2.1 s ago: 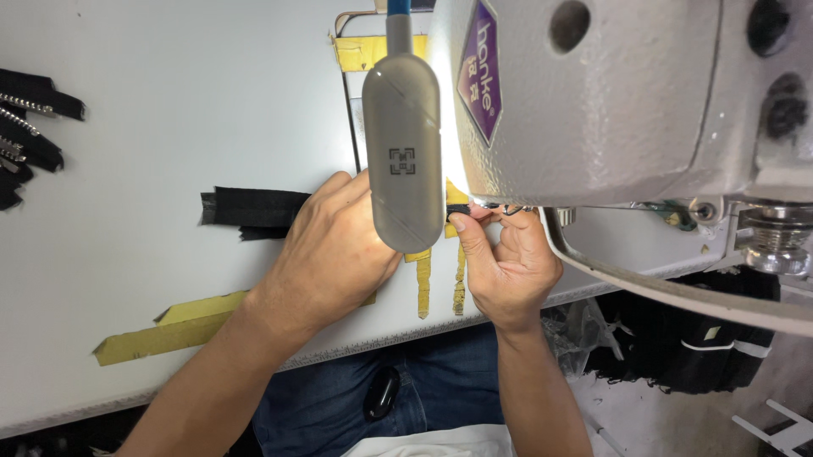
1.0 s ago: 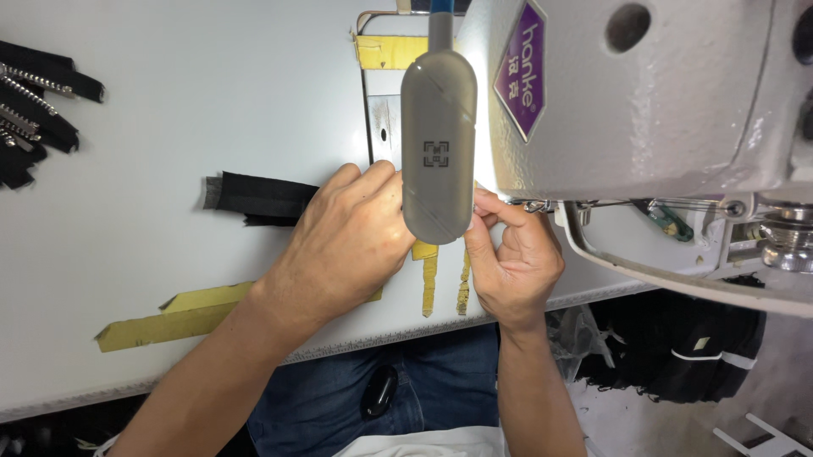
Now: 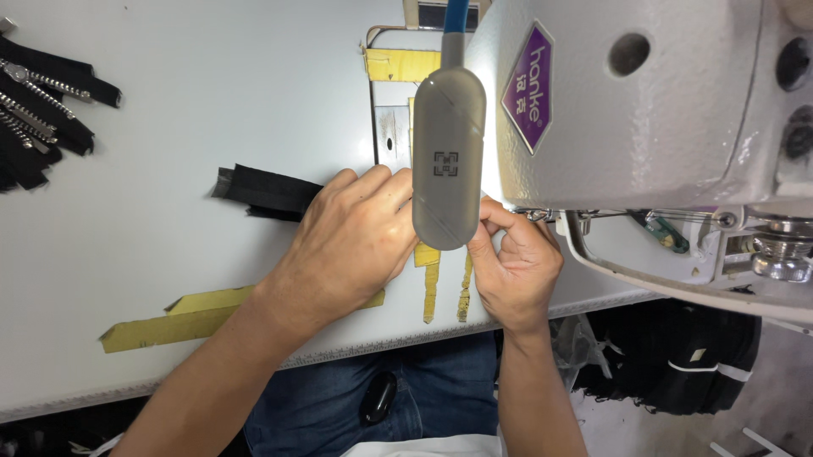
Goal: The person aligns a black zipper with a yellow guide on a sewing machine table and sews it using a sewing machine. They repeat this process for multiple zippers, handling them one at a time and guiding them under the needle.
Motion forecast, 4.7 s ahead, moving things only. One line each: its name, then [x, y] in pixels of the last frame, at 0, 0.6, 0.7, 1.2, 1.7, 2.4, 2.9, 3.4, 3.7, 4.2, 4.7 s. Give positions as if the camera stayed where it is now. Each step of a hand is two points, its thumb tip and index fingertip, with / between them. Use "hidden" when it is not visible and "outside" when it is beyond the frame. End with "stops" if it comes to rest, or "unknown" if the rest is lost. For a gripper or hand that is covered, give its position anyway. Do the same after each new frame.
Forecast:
black zipper with fabric strip: [295, 198] [295, 194] [296, 194] [281, 204] [271, 206] [275, 182] [275, 180] [270, 163] stops
left hand: [399, 213]/[395, 234] [399, 212]/[392, 240] [397, 211]/[392, 240] [410, 210]/[389, 224] [406, 169]/[396, 186] [403, 162]/[392, 160] [404, 150]/[403, 160] [386, 137]/[387, 136] [385, 138]/[383, 131] [382, 134]/[385, 130] [404, 142]/[402, 157]
right hand: [470, 218]/[471, 211] [470, 220]/[471, 206] [470, 220]/[472, 206] [469, 215]/[466, 208] [472, 179]/[469, 159] [484, 183]/[496, 150] [496, 174]/[502, 134] [499, 186]/[522, 186] [503, 192]/[553, 191] [505, 193]/[533, 178] [494, 191]/[531, 154]

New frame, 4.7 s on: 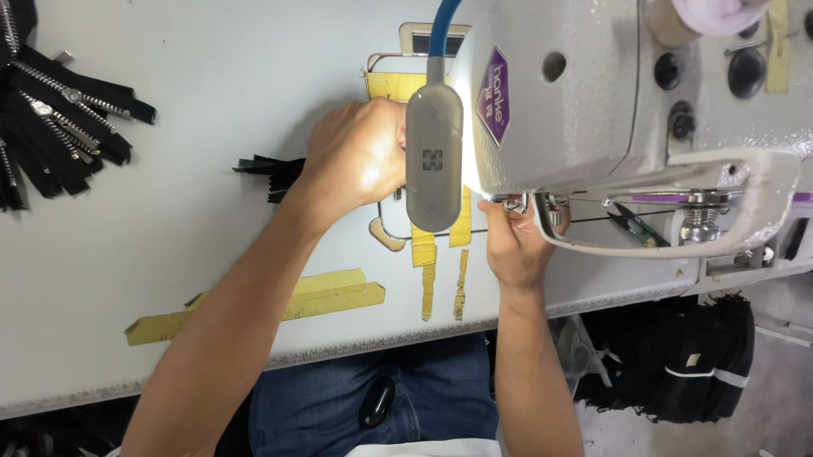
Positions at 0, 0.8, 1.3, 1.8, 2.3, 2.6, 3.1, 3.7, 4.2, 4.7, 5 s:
black zipper with fabric strip: [283, 173] [384, 205] [402, 238] [434, 260] [448, 266] [449, 243] [440, 275] [439, 260] [441, 261] [448, 261] [452, 255]
left hand: [405, 156]/[403, 169] [420, 294]/[416, 287] [399, 339]/[397, 328] [431, 292]/[413, 267] [446, 261]/[434, 245] [435, 268]/[439, 250] [435, 251]/[441, 226] [435, 251]/[431, 238] [432, 239]/[430, 225] [456, 200]/[443, 200] [450, 192]/[425, 207]
right hand: [487, 201]/[518, 165] [461, 291]/[460, 264] [440, 293]/[439, 277] [463, 271]/[478, 249] [479, 232]/[490, 222] [452, 232]/[465, 208] [460, 229]/[467, 203] [455, 224]/[450, 214] [447, 243]/[448, 221] [464, 249]/[463, 228] [463, 247]/[464, 226]

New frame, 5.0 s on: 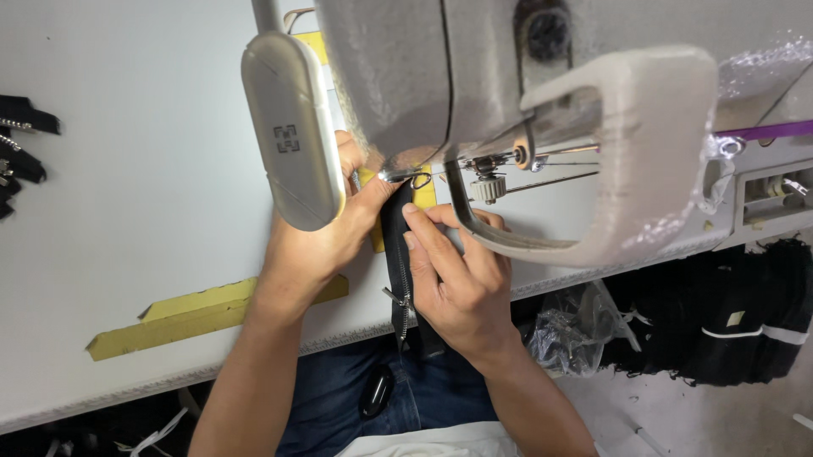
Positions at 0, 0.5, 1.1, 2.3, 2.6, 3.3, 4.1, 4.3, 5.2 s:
black zipper with fabric strip: [399, 241] [389, 240] [388, 266] [388, 240] [398, 237] [393, 245] [390, 245] stops
left hand: [389, 168]/[362, 189] [377, 176]/[357, 184] [379, 254]/[378, 231] [361, 200]/[340, 195] [378, 214]/[370, 229] [379, 220]/[381, 213] [378, 221]/[382, 210] [380, 221]/[383, 209] [374, 202]/[382, 178]
right hand: [413, 230]/[409, 207] [400, 228]/[400, 204] [401, 234]/[391, 213] [384, 254]/[400, 215] [409, 244]/[416, 212] [414, 228]/[415, 200] [408, 224]/[402, 205] [405, 224]/[402, 203] [395, 226]/[389, 191]

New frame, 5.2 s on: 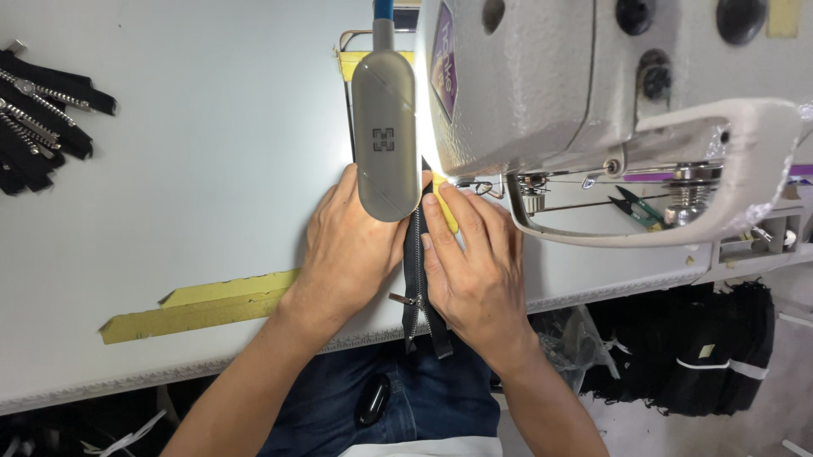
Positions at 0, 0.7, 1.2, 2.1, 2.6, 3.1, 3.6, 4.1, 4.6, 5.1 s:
black zipper with fabric strip: [415, 244] [420, 241] [415, 232] [412, 237] [413, 236] [422, 224] [422, 215] [420, 224] [424, 230] [418, 247]
left hand: [408, 207]/[418, 186] [418, 216]/[420, 195] [408, 202]/[394, 206] [403, 202]/[397, 203] [407, 197]/[400, 186] [405, 287]/[406, 263] [421, 286]/[424, 262] [410, 278]/[410, 262] [416, 225]/[423, 192] [412, 215]/[402, 208]
right hand: [427, 230]/[425, 198] [430, 220]/[427, 192] [433, 203]/[424, 174] [435, 199]/[428, 169] [426, 196]/[423, 167] [421, 325]/[436, 296] [450, 327]/[437, 305] [455, 323]/[433, 299] [440, 325]/[430, 300] [453, 215]/[449, 208]

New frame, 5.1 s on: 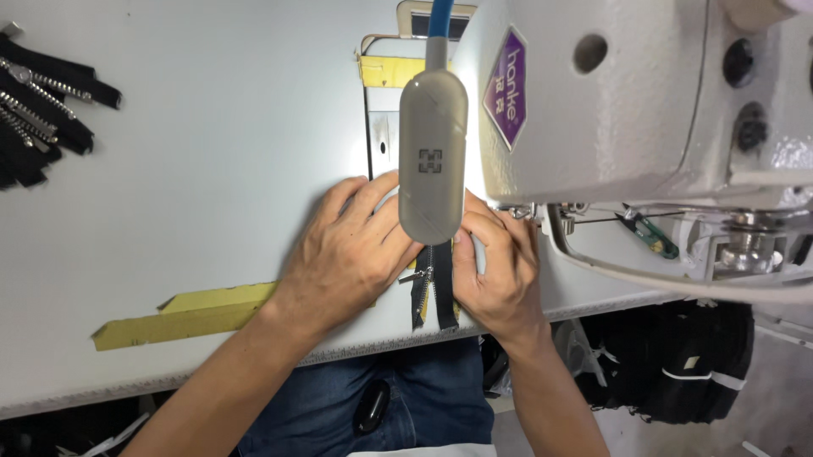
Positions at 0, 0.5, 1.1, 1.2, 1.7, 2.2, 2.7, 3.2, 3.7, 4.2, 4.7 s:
black zipper with fabric strip: [434, 256] [441, 245] [450, 237] [447, 238] [462, 237] [460, 272] [443, 247] [436, 245] [437, 242] [429, 250] [429, 250]
left hand: [431, 224]/[420, 216] [438, 233]/[434, 202] [438, 224]/[437, 194] [435, 218]/[436, 194] [435, 223]/[458, 208] [438, 218]/[442, 213] [426, 213]/[412, 201] [425, 210]/[422, 188] [431, 216]/[428, 199] [425, 206]/[416, 195] [430, 208]/[422, 185]
right hand: [469, 225]/[467, 217] [463, 230]/[449, 223] [458, 251]/[476, 228] [445, 258]/[463, 230] [460, 268]/[456, 251] [506, 227]/[506, 217] [467, 203]/[453, 196] [456, 215]/[441, 203] [457, 238]/[442, 206] [440, 236]/[442, 211] [441, 233]/[442, 206]

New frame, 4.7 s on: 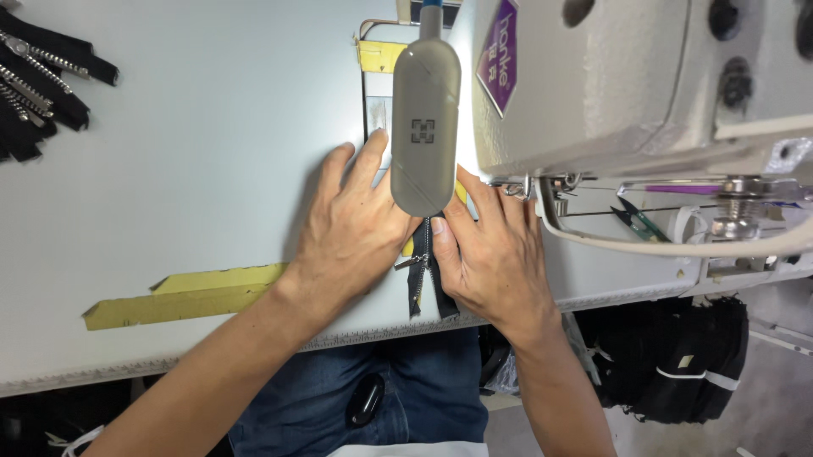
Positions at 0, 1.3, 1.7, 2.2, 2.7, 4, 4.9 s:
black zipper with fabric strip: [424, 236] [433, 224] [444, 219] [458, 229] [445, 215] [426, 223] [429, 220]
left hand: [426, 194]/[419, 171] [425, 204]/[410, 202] [423, 268]/[440, 250] [448, 274]/[458, 261] [443, 273]/[455, 262] [404, 188]/[412, 192] [400, 182]/[398, 184]
right hand: [436, 218]/[439, 193] [431, 256]/[440, 229] [449, 288]/[446, 271] [468, 298]/[457, 297] [498, 264]/[487, 246] [455, 231]/[427, 202] [480, 232]/[445, 202]

